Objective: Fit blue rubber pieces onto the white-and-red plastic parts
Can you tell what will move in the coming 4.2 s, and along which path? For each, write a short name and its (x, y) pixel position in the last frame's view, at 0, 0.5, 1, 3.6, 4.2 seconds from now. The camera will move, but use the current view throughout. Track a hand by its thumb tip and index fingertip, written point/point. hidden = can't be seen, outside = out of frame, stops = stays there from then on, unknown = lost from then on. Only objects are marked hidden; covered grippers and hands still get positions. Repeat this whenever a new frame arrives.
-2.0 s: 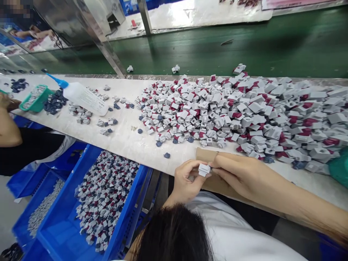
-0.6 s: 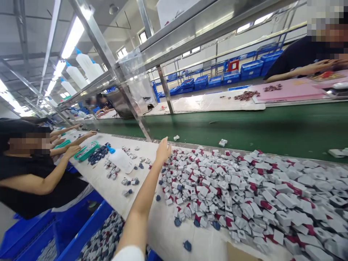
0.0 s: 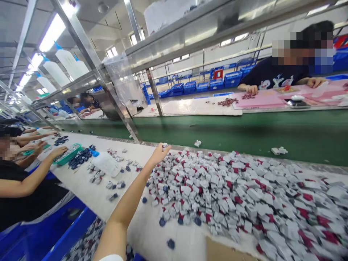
white-and-red plastic part: (165, 145) outside outside hidden outside
left hand: (168, 146)/(167, 149) outside outside outside outside

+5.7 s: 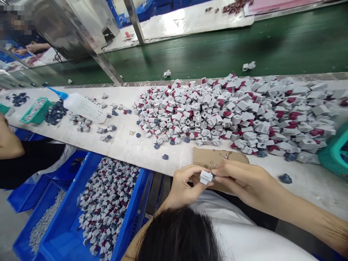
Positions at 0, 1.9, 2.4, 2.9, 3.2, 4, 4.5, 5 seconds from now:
white-and-red plastic part: hidden hidden hidden (124, 123) (139, 125) (247, 136) (226, 141) (193, 148)
left hand: (212, 183)/(211, 176) (101, 69)/(98, 68) unknown

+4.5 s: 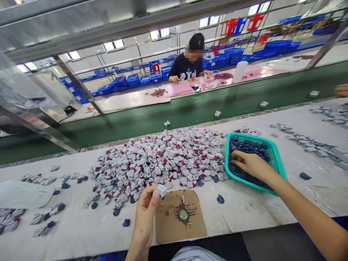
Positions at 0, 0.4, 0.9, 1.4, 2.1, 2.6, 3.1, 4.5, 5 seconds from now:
white-and-red plastic part: (162, 191) (141, 206) (130, 229) (139, 220) (147, 226) (147, 229) (158, 227) hidden hidden
blue rubber piece: hidden hidden (187, 214) (183, 218) (158, 225) (157, 228) (164, 239) hidden hidden
white-and-red plastic part: (217, 113) (217, 113) (217, 113) (217, 113) (217, 113) (217, 113) (217, 113) (217, 113) (156, 143)
left hand: (158, 191)/(156, 191) (143, 211)/(143, 206) (141, 219)/(136, 219) (137, 219)/(144, 215) (151, 233)/(151, 226) (153, 236)/(150, 232) (159, 231)/(155, 220) (114, 135)/(111, 132) (113, 134)/(110, 133)

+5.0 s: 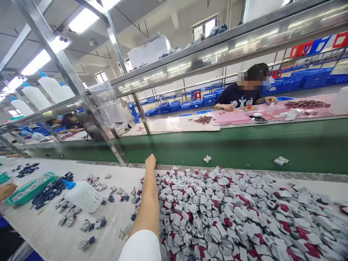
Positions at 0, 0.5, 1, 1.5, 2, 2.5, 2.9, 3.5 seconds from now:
white-and-red plastic part: (172, 192) (144, 204) outside outside outside outside outside outside
left hand: (160, 155)/(157, 153) (151, 198)/(151, 191) outside outside outside outside outside outside

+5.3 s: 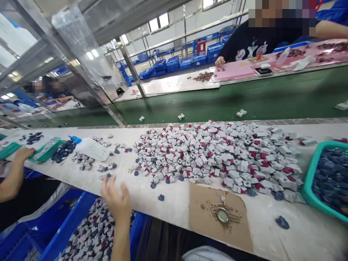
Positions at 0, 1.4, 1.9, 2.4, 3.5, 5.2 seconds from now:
white-and-red plastic part: (181, 116) hidden (187, 174) (187, 209) (186, 229) hidden
left hand: (126, 183)/(116, 173) (197, 136)/(193, 136) (187, 169)/(186, 168) (189, 209)/(189, 200) (197, 233)/(191, 217) (109, 203)/(103, 203)

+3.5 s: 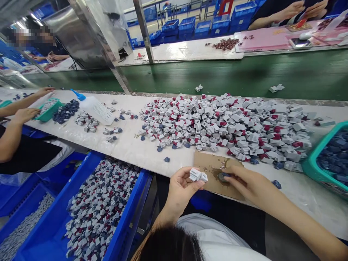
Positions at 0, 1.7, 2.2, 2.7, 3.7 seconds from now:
white-and-red plastic part: (199, 88) (199, 88) (186, 100) (173, 112) (193, 172)
blue rubber piece: hidden hidden hidden (267, 156) (221, 174)
left hand: (205, 181)/(199, 171) (117, 159)/(111, 158) (184, 81)/(180, 79) (176, 112)/(173, 111) (199, 176)/(195, 168)

